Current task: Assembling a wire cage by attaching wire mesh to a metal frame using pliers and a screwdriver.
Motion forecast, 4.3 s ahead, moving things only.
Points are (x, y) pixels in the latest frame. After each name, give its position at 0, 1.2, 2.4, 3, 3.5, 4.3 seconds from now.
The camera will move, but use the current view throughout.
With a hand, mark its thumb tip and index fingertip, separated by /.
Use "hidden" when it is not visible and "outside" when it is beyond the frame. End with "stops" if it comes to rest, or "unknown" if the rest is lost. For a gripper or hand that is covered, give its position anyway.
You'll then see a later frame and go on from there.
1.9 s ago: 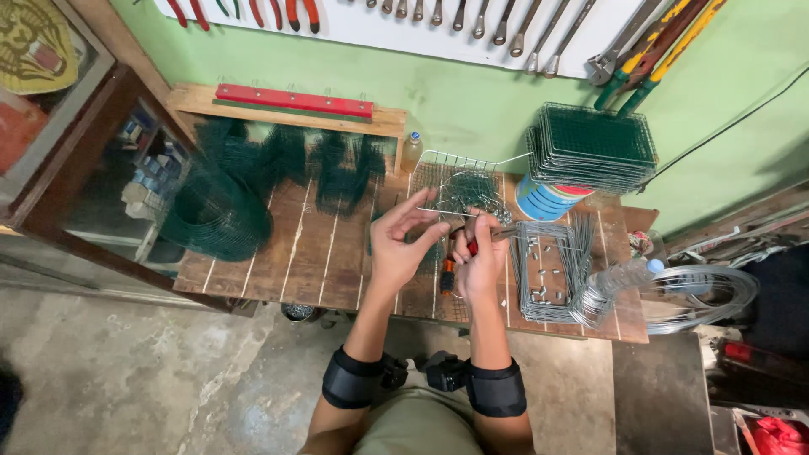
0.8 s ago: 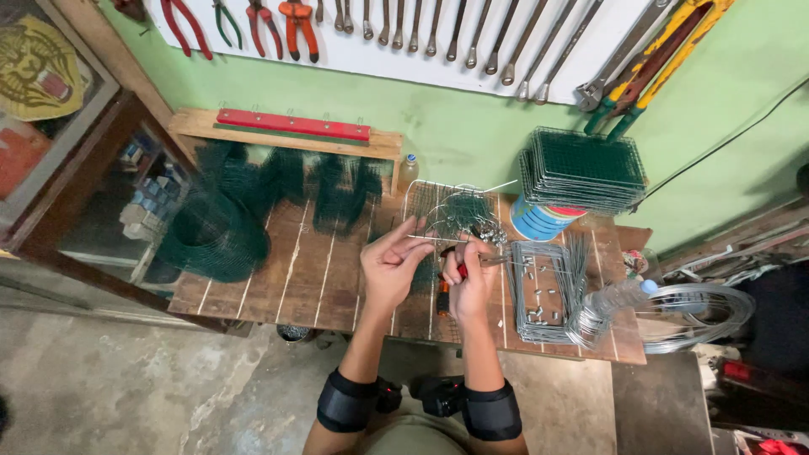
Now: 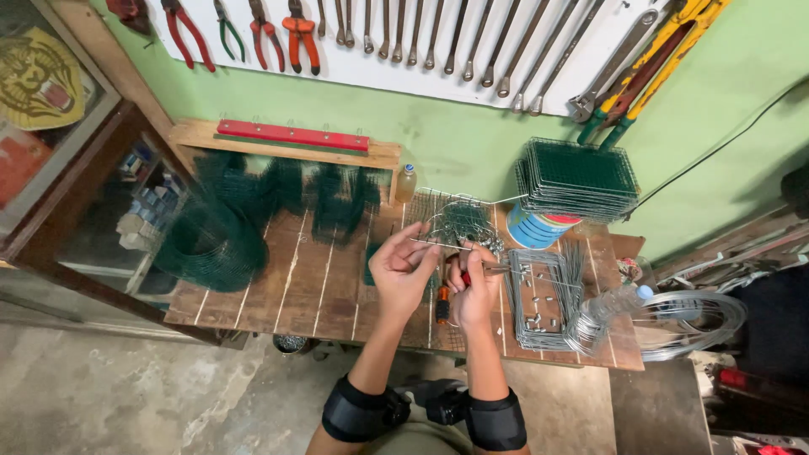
bent wire frame with mesh panel: (445, 221) (450, 224) (432, 225) (421, 225) (419, 232) (423, 234)
red and black needle-nose pliers: (474, 274) (484, 279) (466, 276) (457, 277) stops
left hand: (432, 250)/(420, 223) (439, 252)/(437, 224) (441, 262)/(437, 226) (428, 257)/(419, 221) (426, 256)/(415, 221) (429, 255)/(425, 234)
right hand: (476, 253)/(465, 246) (484, 256)/(473, 251) (467, 252)/(455, 252) (459, 256)/(446, 248) (452, 257)/(440, 252) (453, 260)/(437, 255)

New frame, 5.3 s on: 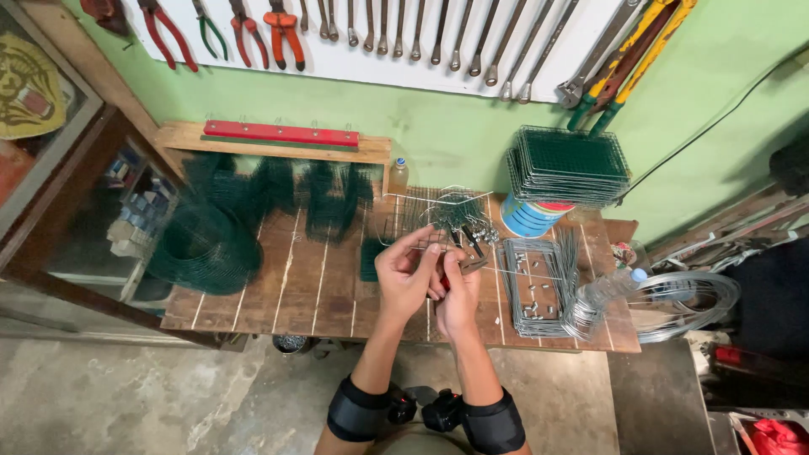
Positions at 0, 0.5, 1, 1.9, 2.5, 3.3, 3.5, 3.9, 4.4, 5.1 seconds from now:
bent wire frame with mesh panel: (423, 225) (424, 227) (425, 234) (432, 233) (442, 210) (428, 218) (426, 225) (410, 234) (385, 242) (384, 247)
red and black needle-nose pliers: (455, 274) (457, 275) (459, 276) (478, 269) (496, 263) (479, 273) (483, 286) stops
orange and black screwdriver: (435, 290) (435, 290) (435, 290) (435, 290) (435, 290) (435, 290) (435, 290) (449, 272) (458, 246) (466, 251)
left hand: (434, 250)/(434, 229) (436, 251)/(433, 224) (440, 253)/(438, 231) (396, 225)/(419, 193) (429, 221)/(429, 177) (424, 201)/(424, 191) (422, 206)/(425, 195) (405, 209)/(402, 195) (388, 213)/(389, 191) (389, 221)/(394, 200)
right hand: (450, 253)/(436, 252) (455, 252)/(442, 257) (457, 257)/(441, 254) (478, 246)/(475, 253) (499, 235)/(497, 239) (456, 272)/(469, 262) (439, 281)/(457, 275) (442, 282)/(449, 264) (466, 249)/(458, 233) (474, 257)/(458, 232)

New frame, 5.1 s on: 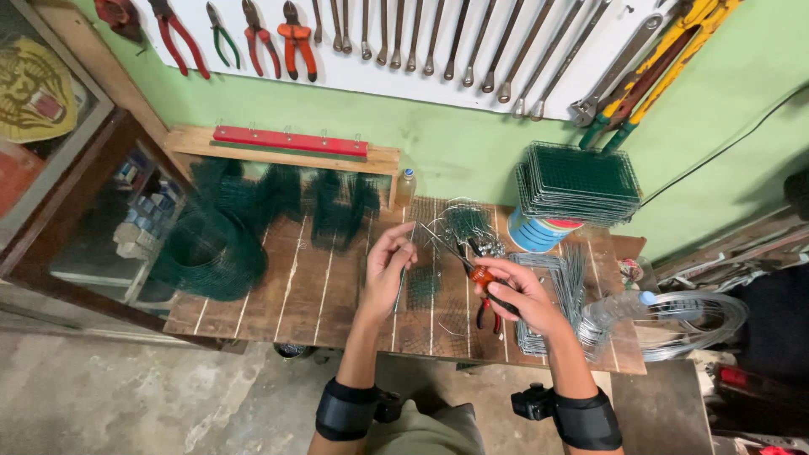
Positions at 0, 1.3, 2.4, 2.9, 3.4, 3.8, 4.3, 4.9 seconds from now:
bent wire frame with mesh panel: (403, 273) (399, 284) (403, 289) (407, 291) (407, 294) (408, 297) (411, 294) (414, 289)
orange and black screwdriver: (482, 276) (495, 274) (501, 291) (508, 296) (510, 298) stops
left hand: (409, 247)/(415, 227) (411, 254)/(420, 240) (420, 260)/(428, 245) (424, 263)/(433, 247) (425, 265)/(434, 250) (427, 267)/(436, 254) (429, 268)/(438, 251) (432, 266)/(441, 249)
right hand: (492, 287)/(476, 260) (503, 288)/(481, 256) (508, 307)/(480, 268) (515, 317)/(487, 272) (517, 322)/(490, 275) (521, 319)/(492, 278) (524, 317)/(493, 276) (526, 314)/(496, 276)

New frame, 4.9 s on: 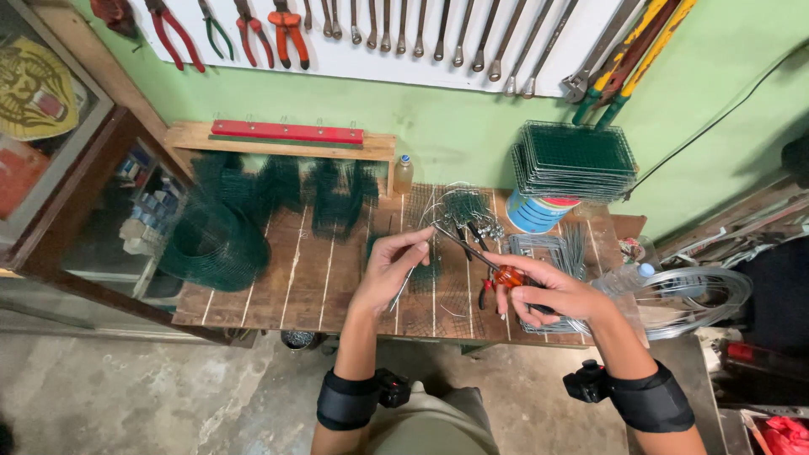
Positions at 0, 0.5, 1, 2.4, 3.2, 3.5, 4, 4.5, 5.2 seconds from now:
bent wire frame with mesh panel: (408, 270) (407, 273) (412, 271) (407, 258) (403, 255) stops
orange and black screwdriver: (507, 276) (505, 274) (500, 273) (496, 257) (493, 269) (494, 258) (500, 253) (493, 247) (489, 258)
left hand: (425, 247)/(434, 230) (422, 247)/(432, 232) (428, 241)/(434, 232) (429, 236)/(432, 230) (425, 229)/(429, 226) (427, 229)/(430, 225) (429, 229)/(432, 222) (425, 222)/(428, 214) (424, 221)/(429, 209)
right hand: (517, 290)/(489, 254) (516, 288)/(486, 254) (505, 268)/(470, 260) (496, 267)/(478, 241) (492, 271)/(467, 239) (495, 267)/(470, 245) (504, 265)/(475, 236) (489, 257)/(468, 232) (488, 274)/(464, 240)

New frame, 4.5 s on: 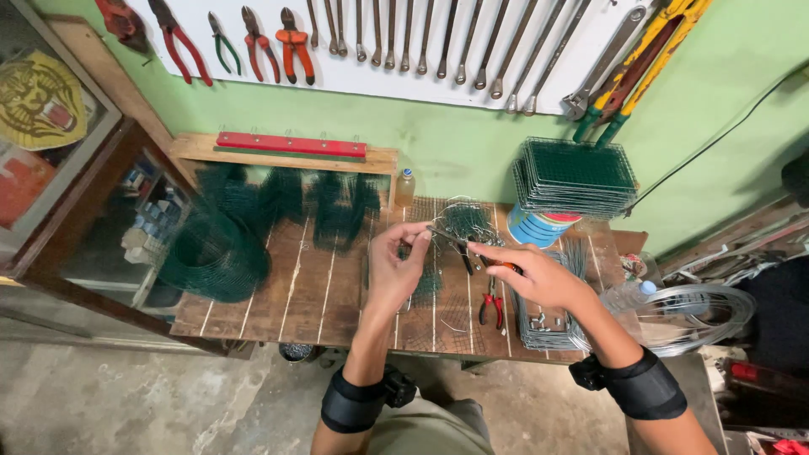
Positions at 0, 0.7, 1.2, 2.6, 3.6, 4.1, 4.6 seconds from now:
orange and black screwdriver: (496, 260) (491, 271) (500, 277) (494, 264) (511, 258) (505, 247) (504, 233)
left hand: (429, 234)/(431, 226) (427, 234)/(432, 221) (430, 241)/(433, 232) (425, 227)/(432, 218) (437, 238)/(441, 233) (441, 243)/(446, 236) (442, 245)/(448, 235)
right hand: (492, 270)/(471, 244) (490, 287)/(467, 253) (501, 273)/(471, 248) (486, 276)/(462, 239) (500, 265)/(476, 235) (499, 258)/(479, 233) (504, 239)/(477, 226)

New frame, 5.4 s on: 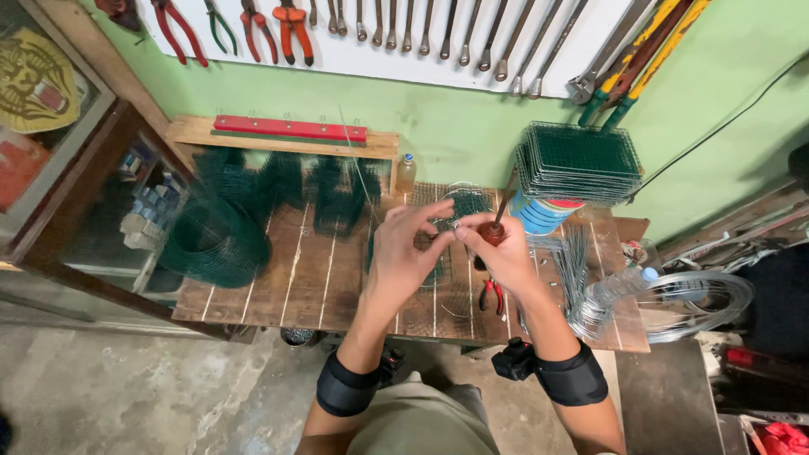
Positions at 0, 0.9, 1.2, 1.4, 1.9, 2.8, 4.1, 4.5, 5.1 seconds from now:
bent wire frame with mesh panel: (418, 249) (418, 252) (420, 242) (427, 237) (436, 228) (447, 229) (472, 238) (478, 240) (481, 237)
orange and black screwdriver: (492, 231) (488, 241) (493, 257) (505, 254) (507, 247) (510, 248) (531, 250) (535, 241) (541, 236)
left hand: (454, 235)/(450, 202) (415, 234)/(418, 215) (436, 233)/(423, 204) (449, 234)/(430, 197) (458, 225)/(437, 189) (469, 220)/(448, 204) (498, 224)/(502, 214) (509, 228)/(514, 217) (519, 221)/(524, 210)
right hand: (462, 232)/(460, 226) (467, 231)/(460, 222) (488, 251)/(469, 240) (499, 252)/(482, 235) (499, 245)/(484, 227) (503, 256)/(493, 229) (524, 256)/(513, 237) (531, 245)/(521, 229) (537, 236)/(528, 220)

